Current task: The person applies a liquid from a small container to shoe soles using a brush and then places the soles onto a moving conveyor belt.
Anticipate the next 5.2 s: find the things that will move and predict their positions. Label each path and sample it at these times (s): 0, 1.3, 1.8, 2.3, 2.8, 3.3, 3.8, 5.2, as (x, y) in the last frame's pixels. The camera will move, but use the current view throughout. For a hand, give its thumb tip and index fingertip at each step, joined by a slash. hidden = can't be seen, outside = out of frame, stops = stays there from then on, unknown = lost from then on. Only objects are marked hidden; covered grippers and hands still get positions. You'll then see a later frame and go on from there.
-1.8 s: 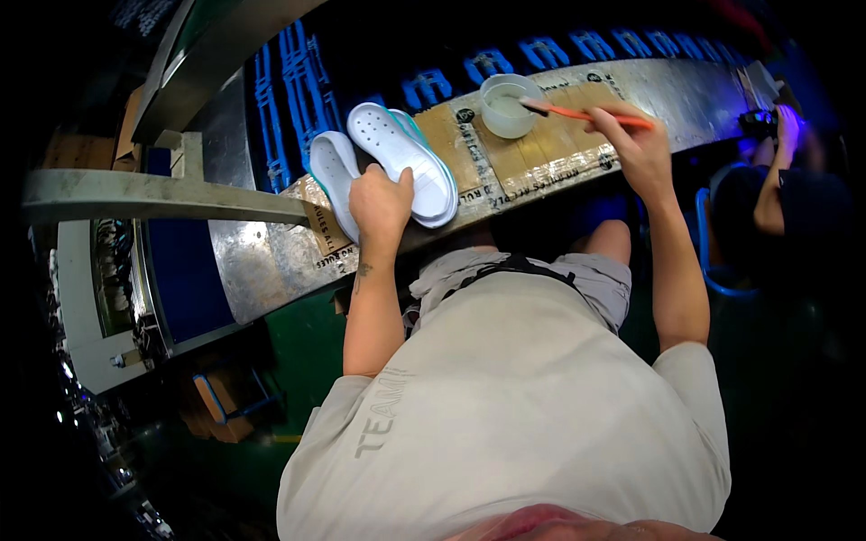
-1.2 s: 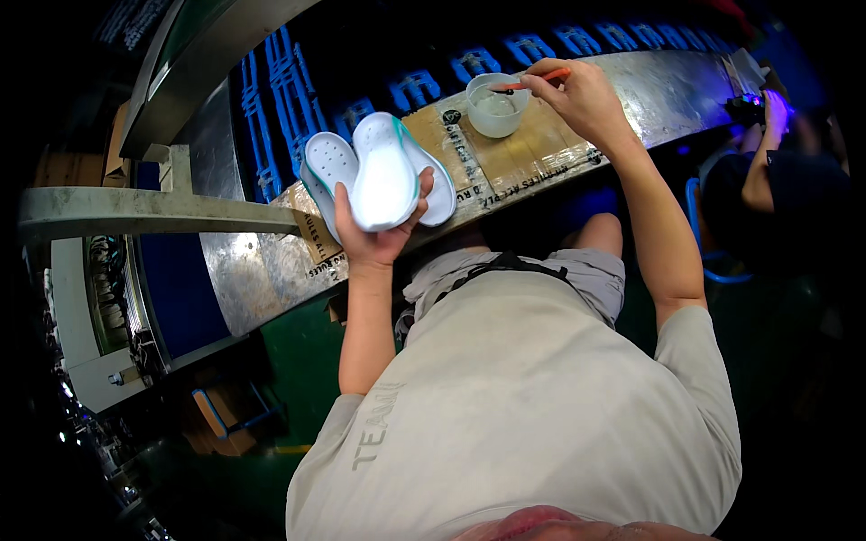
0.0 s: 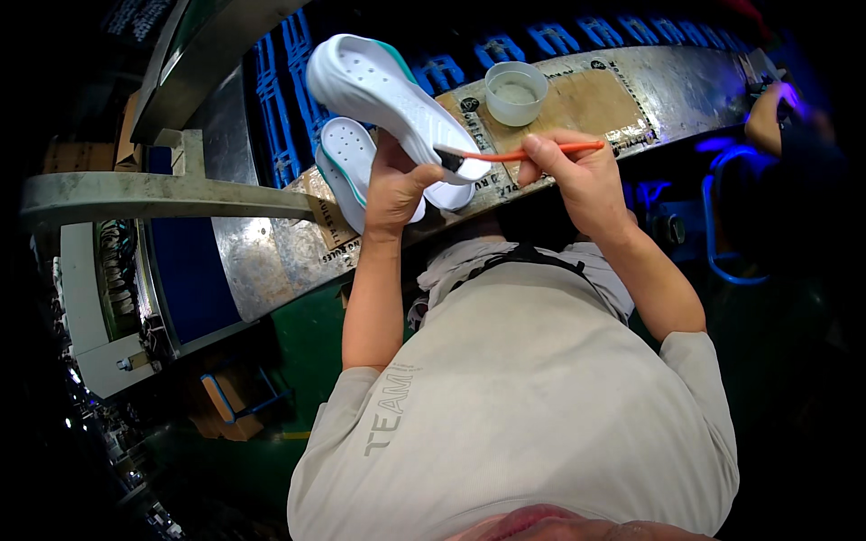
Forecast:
orange-handled brush: (520, 154) (558, 120) (652, 132) (613, 155) (605, 131) (622, 178) (593, 90) (514, 110)
white and teal shoe sole: (395, 108) (428, 178) (438, 102) hidden hidden hidden hidden hidden
white and teal shoe sole: (353, 158) (353, 158) (353, 158) (353, 158) (353, 158) (353, 158) (381, 166) (434, 220)
left hand: (437, 173)/(413, 105) (365, 169)/(449, 162) (339, 66)/(456, 71) (286, 3)/outside (379, 353)/(387, 216) (242, 165)/outside (380, 184)/(361, 184) (370, 213)/(457, 209)
right hand: (529, 142)/(516, 158) (566, 122)/(561, 115) (668, 136)/(655, 126) (632, 160)/(621, 151) (625, 145)/(613, 140) (638, 163)/(626, 167) (604, 100)/(601, 95) (525, 117)/(513, 105)

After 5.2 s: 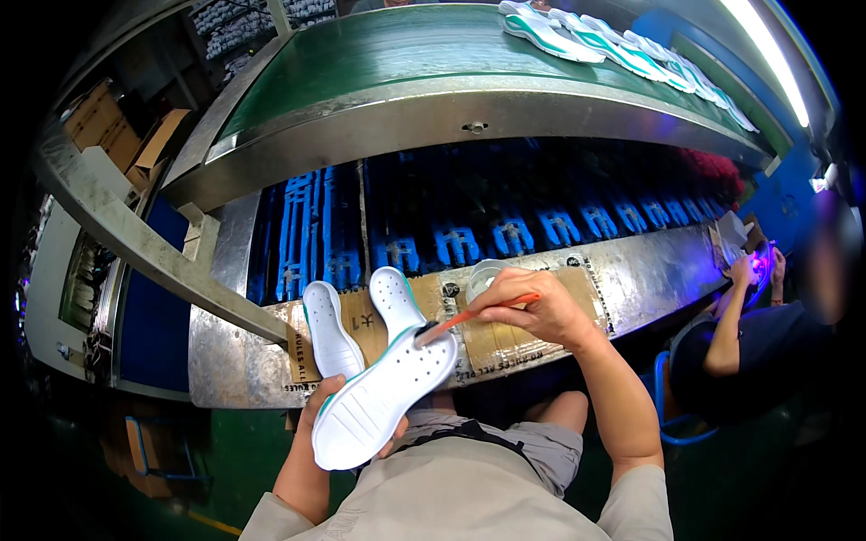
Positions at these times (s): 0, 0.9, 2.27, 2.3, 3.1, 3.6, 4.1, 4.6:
orange-handled brush: (474, 315) (481, 394) (565, 301) (565, 301) (521, 285) (525, 286) (484, 324) (486, 362)
white and teal shoe sole: (383, 396) (372, 302) (346, 13) (346, 13) (346, 13) hidden hidden hidden
white and teal shoe sole: (396, 303) (396, 303) (396, 303) (396, 303) (400, 341) (390, 322) (401, 316) (392, 291)
left hand: (330, 373)/(406, 388) (376, 365)/(370, 288) (384, 191)/(392, 187) (397, 233)/(390, 225) (375, 339)/(416, 332) (388, 364)/(403, 314) (399, 372)/(418, 310) (421, 363)/(398, 288)
right hand: (481, 323)/(474, 311) (484, 389)/(478, 394) (568, 307)/(567, 298) (568, 307)/(566, 298) (524, 282)/(526, 281) (527, 287)/(525, 279) (493, 336)/(487, 322) (493, 357)/(479, 362)

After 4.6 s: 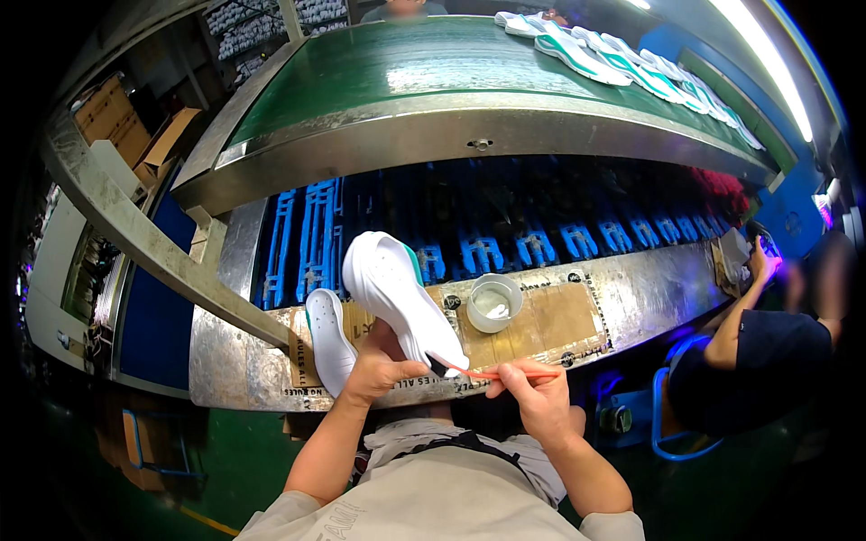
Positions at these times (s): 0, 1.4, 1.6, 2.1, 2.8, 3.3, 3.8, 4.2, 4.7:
orange-handled brush: (492, 375) (520, 347) (564, 303) (564, 310) (562, 308) (532, 297) (530, 294) (483, 316) (475, 365)
white and teal shoe sole: (403, 303) (416, 371) (415, 364) (389, 52) (494, 25) stops
white and teal shoe sole: (330, 341) (330, 341) (330, 341) (330, 341) (336, 341) (372, 351) (386, 367) (401, 386) (385, 320)
left hand: (430, 374)/(409, 300) (376, 368)/(426, 353) (376, 359)/(424, 347) (321, 67)/(411, 64) (346, 349)/(312, 340) (345, 351)/(383, 332) (344, 345)/(404, 343) (362, 354)/(430, 367) (355, 344)/(383, 291)
right hand: (499, 370)/(485, 374) (532, 350)/(528, 344) (573, 310)/(563, 305) (571, 314)/(565, 309) (574, 313)/(568, 307) (539, 298)/(536, 296) (534, 300)/(531, 291) (496, 322)/(489, 313) (486, 374)/(479, 363)

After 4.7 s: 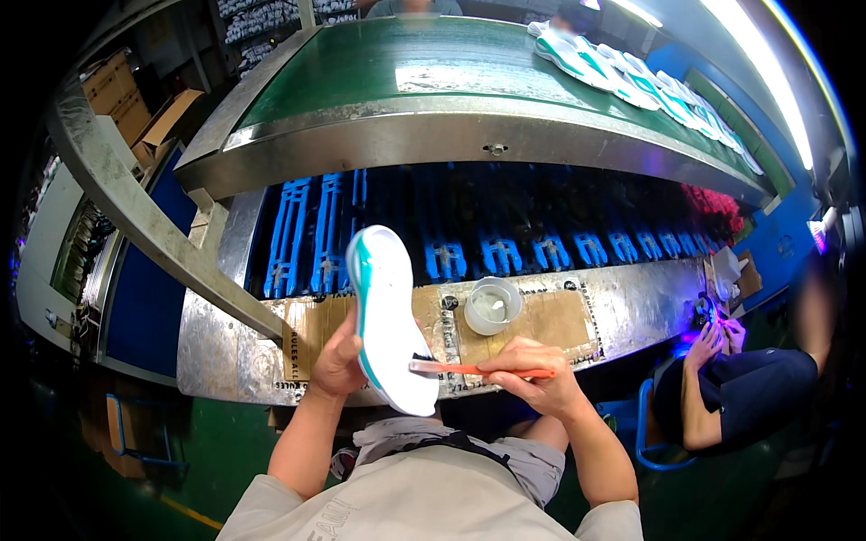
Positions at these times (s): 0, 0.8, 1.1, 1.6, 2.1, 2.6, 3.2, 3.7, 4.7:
orange-handled brush: (480, 369) (487, 384) (482, 392) (464, 358) (569, 305) (560, 306) (562, 278) (567, 281) (574, 285)
white and teal shoe sole: (391, 319) (364, 295) (367, 292) (389, 305) (424, 300) (426, 34) (426, 34) hidden hidden
left hand: (360, 343)/(388, 288) (353, 354)/(359, 270) (373, 355)/(359, 270) (392, 371)/(385, 291) (383, 252)/(459, 276) (403, 49)/(400, 51) (423, 78)/(398, 69) (428, 85)/(412, 76) (303, 105)/(291, 88)
right hand: (491, 378)/(485, 367) (494, 392)/(490, 380) (492, 390)/(480, 392) (493, 348)/(467, 353) (562, 319)/(563, 313) (551, 322)/(553, 318) (550, 301)/(555, 293) (552, 300)/(559, 290) (563, 308)/(568, 296)

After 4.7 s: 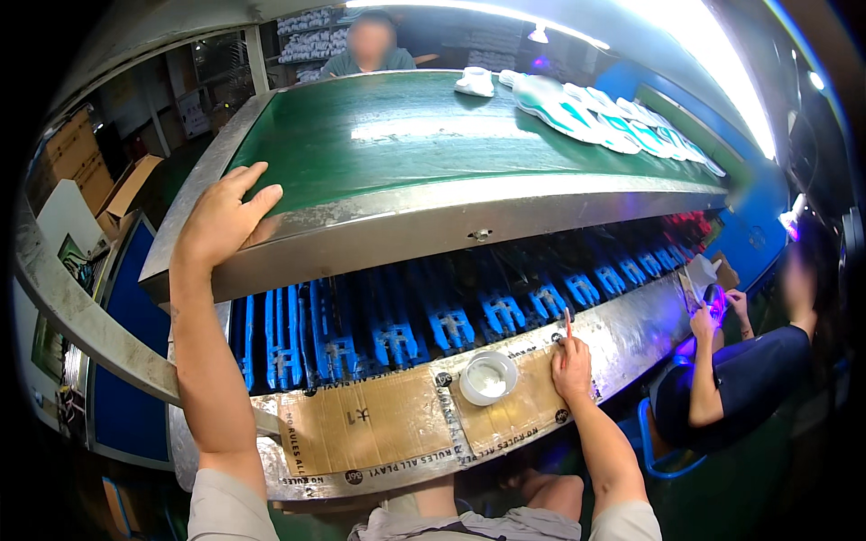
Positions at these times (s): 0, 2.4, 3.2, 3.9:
right hand: (560, 355)/(564, 343) (506, 335)/(512, 324) (537, 307)/(547, 284) (270, 186)/(301, 172)

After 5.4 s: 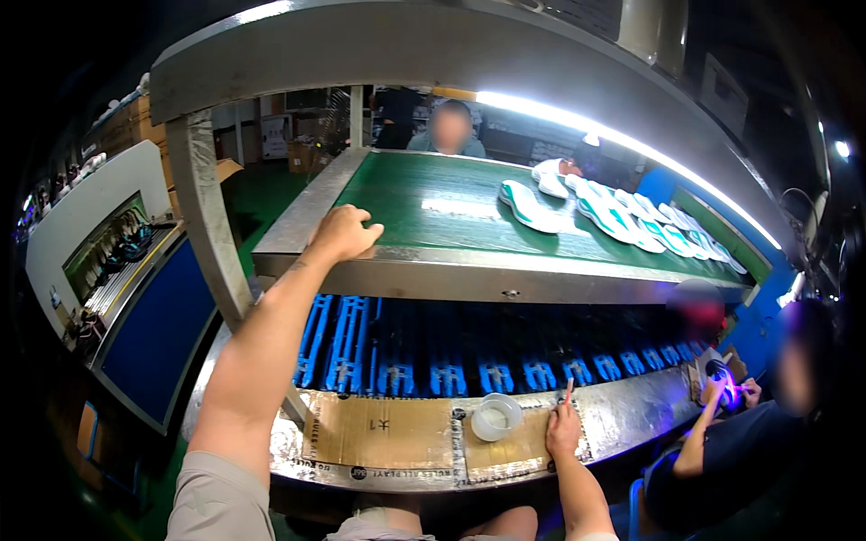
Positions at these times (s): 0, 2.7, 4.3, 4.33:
right hand: (554, 414)/(557, 413) (539, 410)/(541, 402) (556, 410)/(559, 401) (552, 406)/(554, 398)

